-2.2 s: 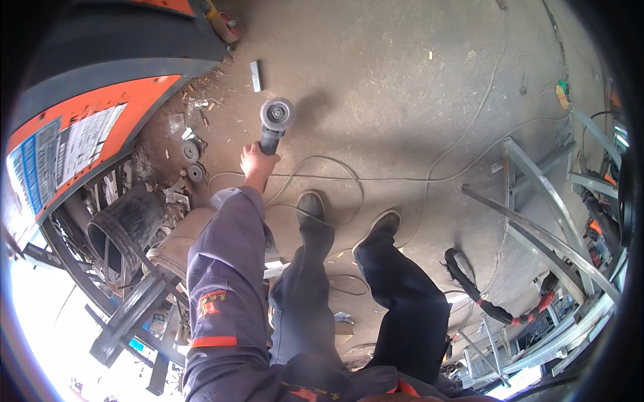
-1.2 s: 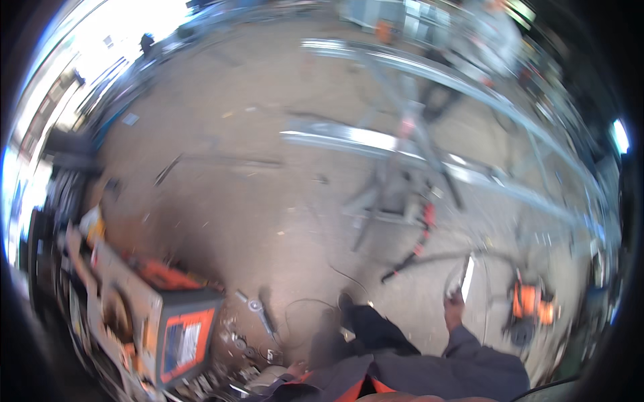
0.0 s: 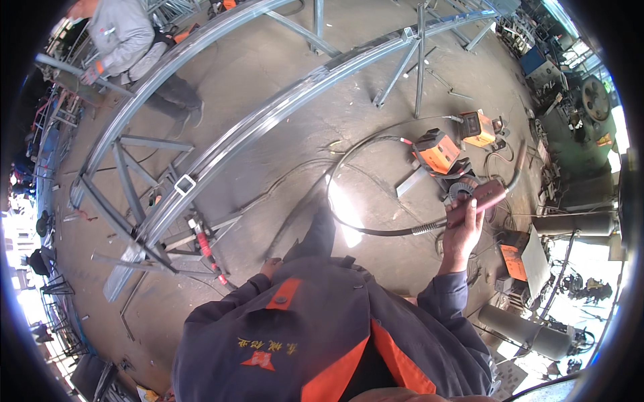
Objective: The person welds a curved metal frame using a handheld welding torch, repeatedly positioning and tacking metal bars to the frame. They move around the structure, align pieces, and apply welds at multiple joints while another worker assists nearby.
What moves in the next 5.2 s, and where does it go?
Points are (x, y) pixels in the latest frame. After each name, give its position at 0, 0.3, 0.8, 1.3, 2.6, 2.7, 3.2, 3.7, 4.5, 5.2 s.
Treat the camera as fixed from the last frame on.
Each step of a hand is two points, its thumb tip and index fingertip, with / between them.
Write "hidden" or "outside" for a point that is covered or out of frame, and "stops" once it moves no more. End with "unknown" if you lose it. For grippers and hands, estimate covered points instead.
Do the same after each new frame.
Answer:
red-handled welding torch: (479, 200) (460, 110) (406, 17) (368, 33) (356, 53) stops
small metal bracket: hidden hidden hidden hidden (354, 58) (354, 58) (333, 71) (323, 72) (312, 93) (313, 89)
left hand: (282, 262)/(281, 260) (296, 225)/(293, 225) (321, 216)/(317, 220) (381, 225)/(375, 231) (327, 66)/(318, 79) (325, 67)/(318, 79) (327, 67)/(322, 75) (329, 73)/(314, 74) (305, 91)/(304, 90) (308, 96)/(301, 89)
right hand: (472, 201)/(472, 190) (458, 105)/(458, 97) (405, 16)/(404, 17) (371, 31)/(368, 27) (356, 58)/(350, 56) (355, 56)/(351, 57) (336, 63)/(334, 66) (326, 64)/(324, 65) (320, 89)/(307, 81) (324, 87)/(314, 80)

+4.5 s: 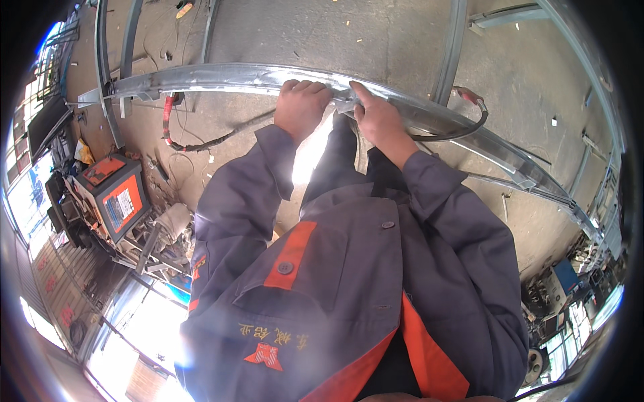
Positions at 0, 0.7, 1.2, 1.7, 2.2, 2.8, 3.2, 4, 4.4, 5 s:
long flat metal bar: hidden hidden (527, 191) (514, 206) (515, 226) (568, 208) (396, 65) (360, 24) (345, 14) (341, 10)
left hand: (326, 99)/(327, 96) (326, 105)/(330, 88) (328, 116)/(330, 81) (363, 149)/(356, 113) (454, 198)/(463, 168) (512, 223)/(509, 204) (466, 134)/(460, 137) outside outside outside
right hand: (353, 108)/(354, 81) (355, 116)/(361, 92) (536, 192)/(546, 204) (528, 211)/(534, 208) (544, 230)/(546, 229) unknown

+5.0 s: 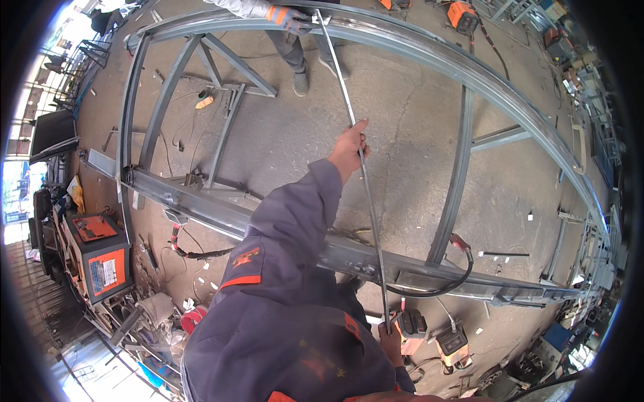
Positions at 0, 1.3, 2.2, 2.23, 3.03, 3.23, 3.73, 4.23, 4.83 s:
long flat metal bar: (365, 176) (367, 168) (368, 178) (368, 184) (361, 211) (357, 191) (360, 175) stops

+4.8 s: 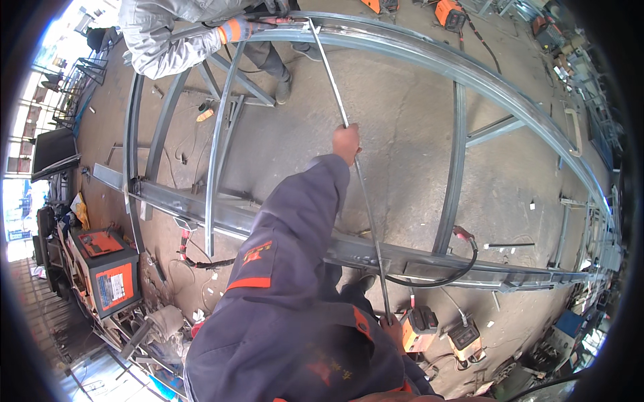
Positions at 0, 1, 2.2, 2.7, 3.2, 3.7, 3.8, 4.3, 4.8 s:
long flat metal bar: (359, 173) (359, 187) (356, 203) (362, 206) (361, 190) stops

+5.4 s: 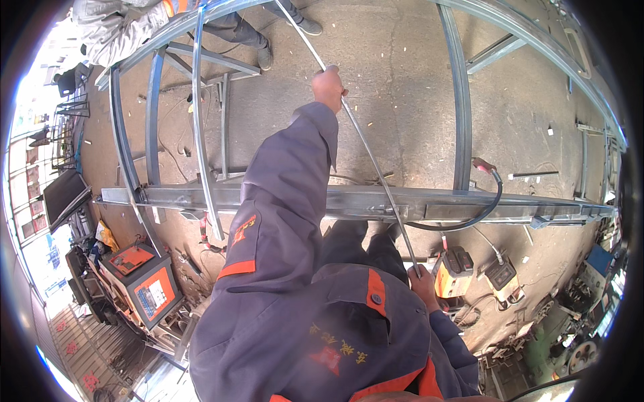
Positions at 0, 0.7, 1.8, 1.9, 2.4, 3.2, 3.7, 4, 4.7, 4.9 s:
red-handled welding torch: (483, 165) (483, 165) (483, 165) (483, 165) (483, 165) (498, 155) (530, 239) (514, 283) (435, 277) (439, 281)
long flat metal bar: (361, 134) (362, 134) (385, 180) (386, 181) (388, 194) (388, 194) (389, 196) (386, 191) stops
left hand: (334, 68)/(336, 73) (334, 69)/(337, 73) (355, 215)/(343, 205) (355, 213)/(342, 205) (344, 214)/(330, 192) (369, 215)/(387, 180) (365, 209)/(385, 179) (370, 209)/(387, 180) (375, 210)/(393, 185) (376, 209)/(393, 184)
right hand: (410, 268)/(412, 270) (410, 269)/(412, 269) (410, 265)/(411, 263) (409, 264)/(410, 262) (471, 229)/(479, 218) (508, 187)/(516, 175) (517, 299)/(515, 279) (496, 317)/(493, 294) (407, 282)/(420, 275) (411, 288)/(424, 282)

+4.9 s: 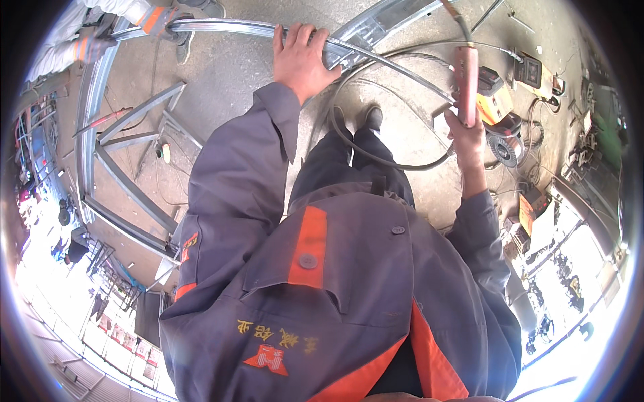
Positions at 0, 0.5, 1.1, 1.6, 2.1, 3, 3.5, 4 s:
red-handled welding torch: (467, 85) (435, 117) (415, 134) (408, 137) (405, 135) (399, 135) (402, 135) (394, 130)
right hand: (445, 112)/(454, 99) (439, 128)/(419, 112) (421, 132)/(405, 134) (411, 134)/(398, 136) (408, 134)/(397, 136) (403, 136)/(394, 136) (403, 140)/(397, 139) (395, 138)/(392, 135)

